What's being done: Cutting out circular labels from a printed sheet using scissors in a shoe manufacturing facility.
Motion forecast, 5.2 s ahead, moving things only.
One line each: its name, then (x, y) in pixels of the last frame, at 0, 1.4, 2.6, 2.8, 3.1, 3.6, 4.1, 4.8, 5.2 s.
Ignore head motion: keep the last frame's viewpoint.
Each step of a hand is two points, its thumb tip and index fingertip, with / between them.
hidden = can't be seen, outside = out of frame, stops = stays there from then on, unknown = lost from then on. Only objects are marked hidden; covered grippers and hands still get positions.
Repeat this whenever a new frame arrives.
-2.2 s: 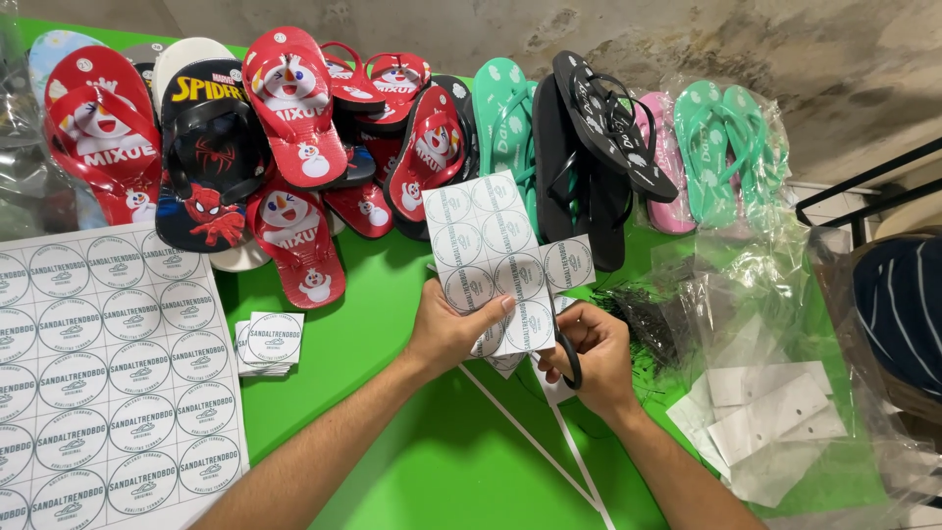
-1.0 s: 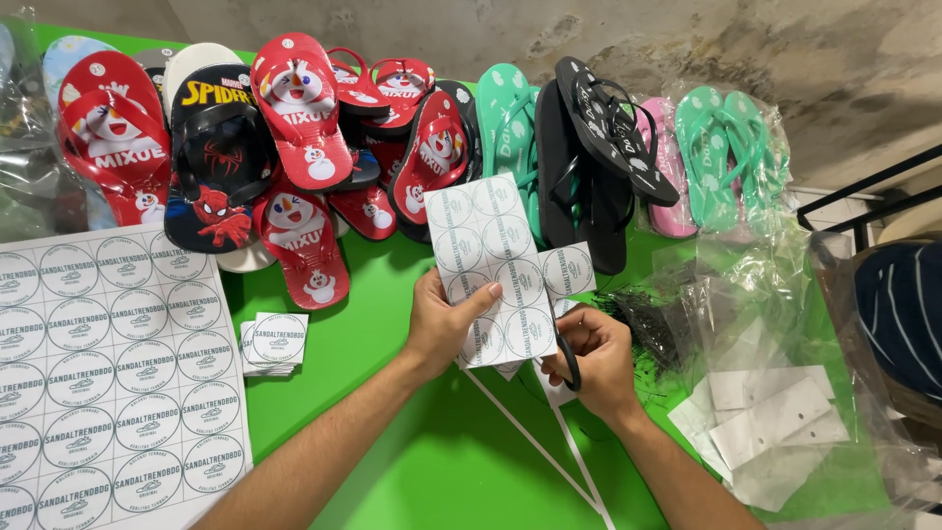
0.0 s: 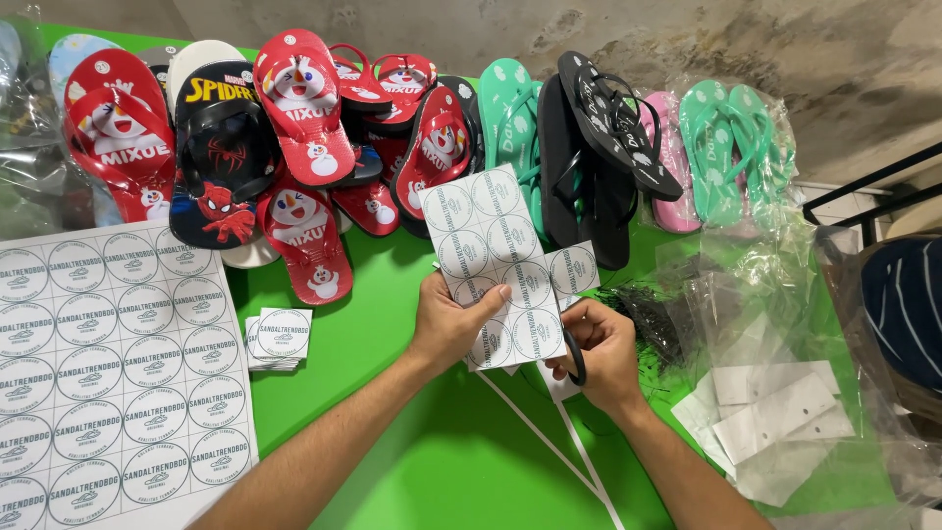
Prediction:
black-handled scissors: (570, 343) (570, 342) (570, 338) (571, 338) (570, 337) (570, 337) (568, 335) (566, 322) (585, 303)
left hand: (511, 284)/(509, 273) (515, 292)/(513, 275) (516, 295)/(518, 283) (516, 296)/(519, 283) (517, 296)/(518, 285) (517, 295)/(516, 284) (516, 296)/(515, 283) (508, 290)/(495, 266) (506, 292)/(492, 263)
right hand: (541, 342)/(555, 330) (542, 340)/(554, 331) (543, 340)/(553, 326) (544, 338)/(554, 325) (542, 337)/(555, 325) (541, 338)/(555, 327) (542, 337)/(555, 326) (539, 326)/(550, 319) (549, 309)/(565, 295)

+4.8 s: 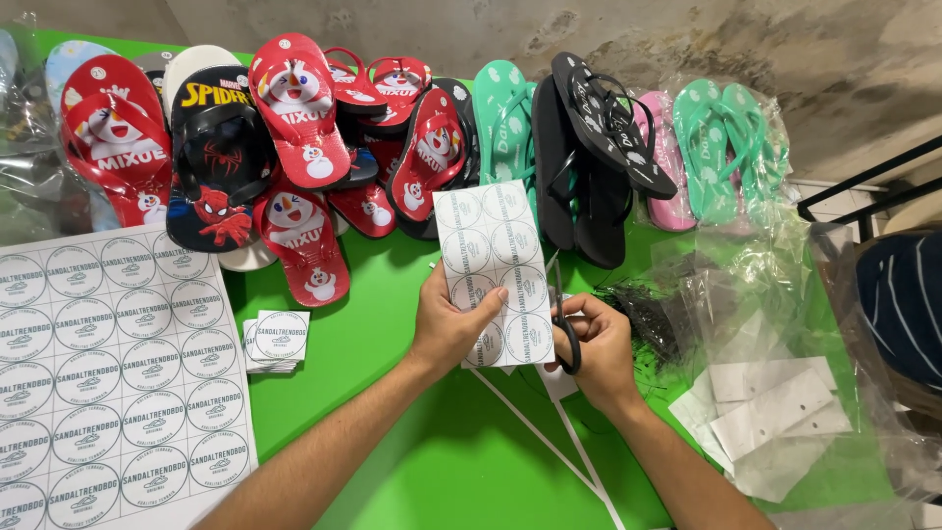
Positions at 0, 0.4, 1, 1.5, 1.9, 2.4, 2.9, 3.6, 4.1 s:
two-column strip of printed circular labels: (495, 274) (491, 261) (509, 261) (482, 242) (468, 221) (478, 221) (490, 226) stops
black-handled scissors: (562, 321) (581, 302) (587, 301) (562, 312) (540, 330) (531, 345) stops
left hand: (504, 290)/(490, 266) (502, 292)/(488, 263) (522, 318)/(510, 298) (494, 292)/(480, 274) (485, 284)/(473, 264) (495, 283)/(477, 253) (508, 287)/(482, 256) stops
right hand: (535, 325)/(547, 319) (545, 309)/(561, 294) (550, 308)/(574, 289) (527, 325)/(548, 303) (515, 345)/(528, 327) (509, 364)/(517, 349) (513, 358)/(519, 340) stops

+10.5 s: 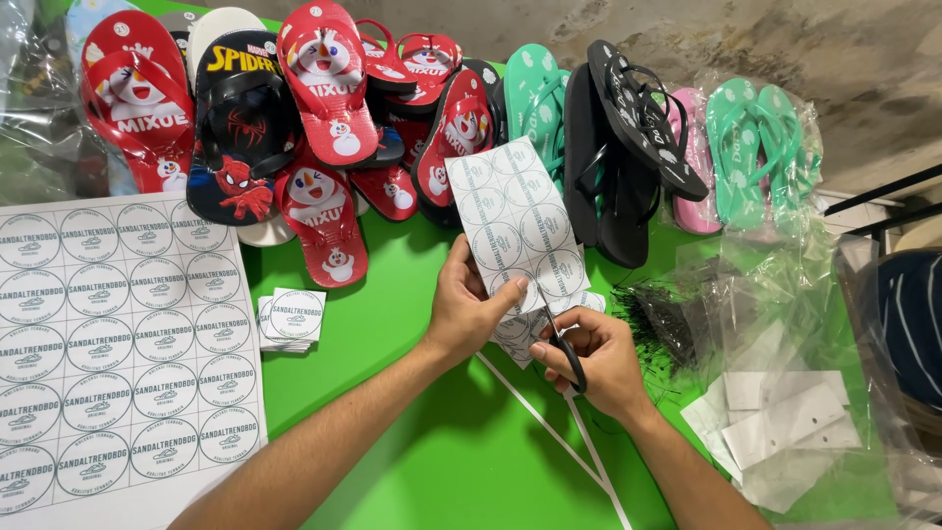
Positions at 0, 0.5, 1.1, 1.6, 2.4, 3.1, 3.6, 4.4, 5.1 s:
two-column strip of printed circular labels: (518, 225) (518, 229) (519, 229) (522, 231) (512, 242) (511, 244) (512, 246) stops

